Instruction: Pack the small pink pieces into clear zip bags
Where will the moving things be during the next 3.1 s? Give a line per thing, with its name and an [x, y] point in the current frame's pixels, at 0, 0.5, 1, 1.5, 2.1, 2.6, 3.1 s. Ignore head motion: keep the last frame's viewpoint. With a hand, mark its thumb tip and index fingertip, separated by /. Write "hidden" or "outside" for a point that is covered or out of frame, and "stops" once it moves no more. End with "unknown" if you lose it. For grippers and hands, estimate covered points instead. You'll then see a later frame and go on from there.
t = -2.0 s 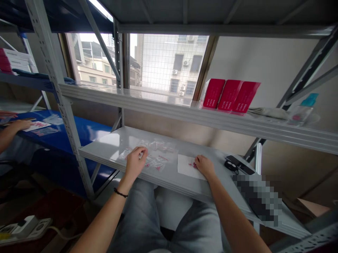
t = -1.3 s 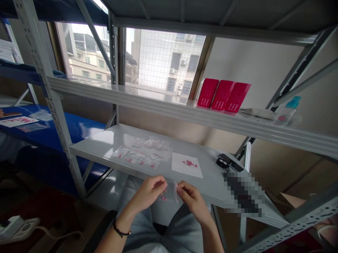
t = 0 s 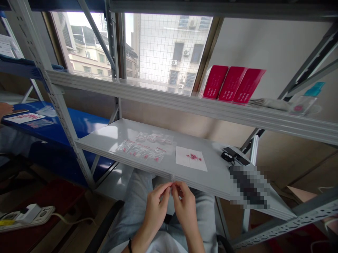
small clear zip bag: [172, 184] [168, 188] [168, 189] [171, 188] [158, 183] [158, 192] [160, 197]
left hand: [170, 188]/[174, 184] [169, 184]/[171, 188] [164, 188]/[167, 193] [168, 189]/[170, 195] [167, 181]/[167, 176] [154, 181]/[156, 181] [166, 192]/[169, 190]
right hand: [173, 186]/[171, 188] [169, 189]/[166, 194] [171, 188]/[173, 196] [172, 193]/[167, 200] [165, 188]/[161, 184] [160, 196]/[156, 191] [167, 199]/[164, 205]

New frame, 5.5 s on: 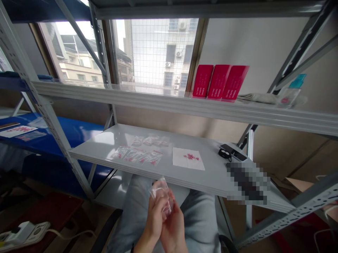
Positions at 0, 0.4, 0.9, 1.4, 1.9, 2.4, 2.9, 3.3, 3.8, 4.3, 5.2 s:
small clear zip bag: [162, 196] [139, 139] stops
small clear zip bag: [130, 155] [130, 155] [130, 155] [132, 155] [134, 148] [162, 168] [170, 182] [168, 183] [163, 184] [165, 186] [168, 194]
left hand: [168, 196]/[164, 186] [142, 134]/[141, 136] [138, 141]/[136, 141] [137, 155]/[136, 156] [137, 146]/[138, 150] [161, 163]/[161, 169] [171, 182]/[171, 184] [168, 185]/[171, 187] [165, 182]/[168, 184] [169, 187]/[168, 191] [171, 196]/[172, 204]
right hand: [170, 198]/[169, 202] [200, 151]/[203, 163] [188, 148]/[188, 153] [188, 149]/[188, 152] [195, 141]/[193, 140] [172, 168]/[173, 176] [168, 184]/[168, 193] [166, 189]/[166, 197] [168, 187]/[168, 192] [167, 189]/[166, 185] [170, 193]/[168, 200]

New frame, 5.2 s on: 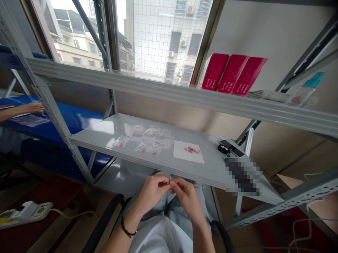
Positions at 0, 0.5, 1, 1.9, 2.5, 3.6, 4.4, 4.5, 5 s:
small clear zip bag: [170, 183] [170, 181] [168, 180] [168, 181] [158, 173] [166, 178] [141, 133] [139, 130] [139, 130]
left hand: [172, 184]/[173, 191] [167, 182]/[168, 189] [162, 180]/[164, 186] [167, 178]/[166, 186] [167, 172]/[170, 168] [173, 178]/[173, 176] unknown
right hand: [171, 182]/[168, 188] [171, 182]/[168, 186] [172, 182]/[171, 186] [177, 185]/[167, 185] [164, 175]/[161, 176] [170, 181]/[163, 185] [189, 141]/[189, 147] stops

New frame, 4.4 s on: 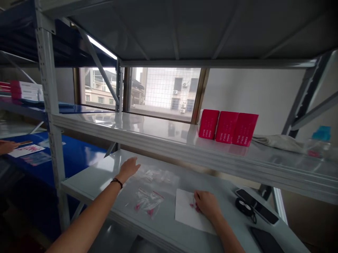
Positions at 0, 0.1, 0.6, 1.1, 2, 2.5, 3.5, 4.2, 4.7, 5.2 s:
small clear zip bag: [139, 200] [139, 200] [140, 199] [134, 199] outside outside outside outside outside outside
right hand: [196, 192]/[196, 202] [195, 194]/[196, 203] [195, 194]/[195, 199] [203, 190]/[203, 197] [165, 243]/outside outside outside outside outside outside

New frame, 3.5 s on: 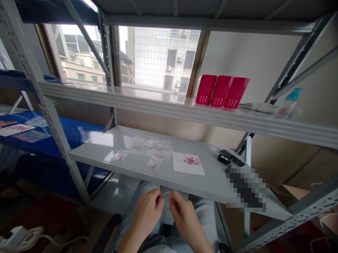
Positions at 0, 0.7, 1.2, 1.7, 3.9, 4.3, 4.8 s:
small clear zip bag: [166, 200] [168, 195] [146, 200] [157, 206] hidden hidden hidden
small clear zip bag: [155, 162] [155, 162] [155, 162] [155, 162] [155, 162] [157, 160] [168, 168]
left hand: [159, 196]/[161, 204] [179, 219]/[182, 240] [157, 197]/[157, 196] [161, 197]/[162, 199] [153, 226]/[162, 202] [158, 162]/[154, 159] [163, 173]/[167, 162]
right hand: [172, 204]/[169, 207] [175, 202]/[170, 194] [158, 209]/[153, 210] [167, 206]/[158, 204] [188, 153]/[189, 156] [190, 151]/[191, 154] [177, 167]/[174, 169]

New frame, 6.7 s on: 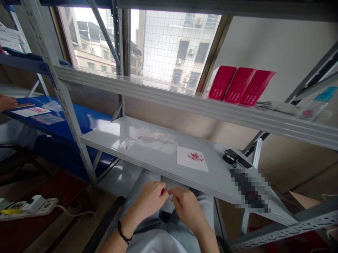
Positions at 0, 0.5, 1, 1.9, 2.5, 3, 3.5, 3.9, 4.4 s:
small clear zip bag: [168, 194] [168, 193] [152, 186] [166, 156] [153, 133] [152, 141] stops
small clear zip bag: [127, 144] [127, 144] [127, 144] [127, 144] [127, 144] [127, 144] [131, 148] [157, 170] [167, 185]
left hand: [163, 191]/[164, 199] [175, 200]/[172, 218] [163, 183]/[164, 184] [161, 151]/[160, 148] [151, 134]/[149, 132] [148, 139]/[147, 139] [132, 158]/[133, 149] [149, 169]/[150, 166] [158, 181]/[156, 172]
right hand: [174, 196]/[168, 202] [174, 195]/[170, 187] [162, 196]/[159, 192] [190, 178]/[192, 192] [196, 150]/[195, 155] [196, 150]/[196, 154] [208, 146]/[205, 151] [179, 173]/[176, 164] [172, 186]/[169, 193]

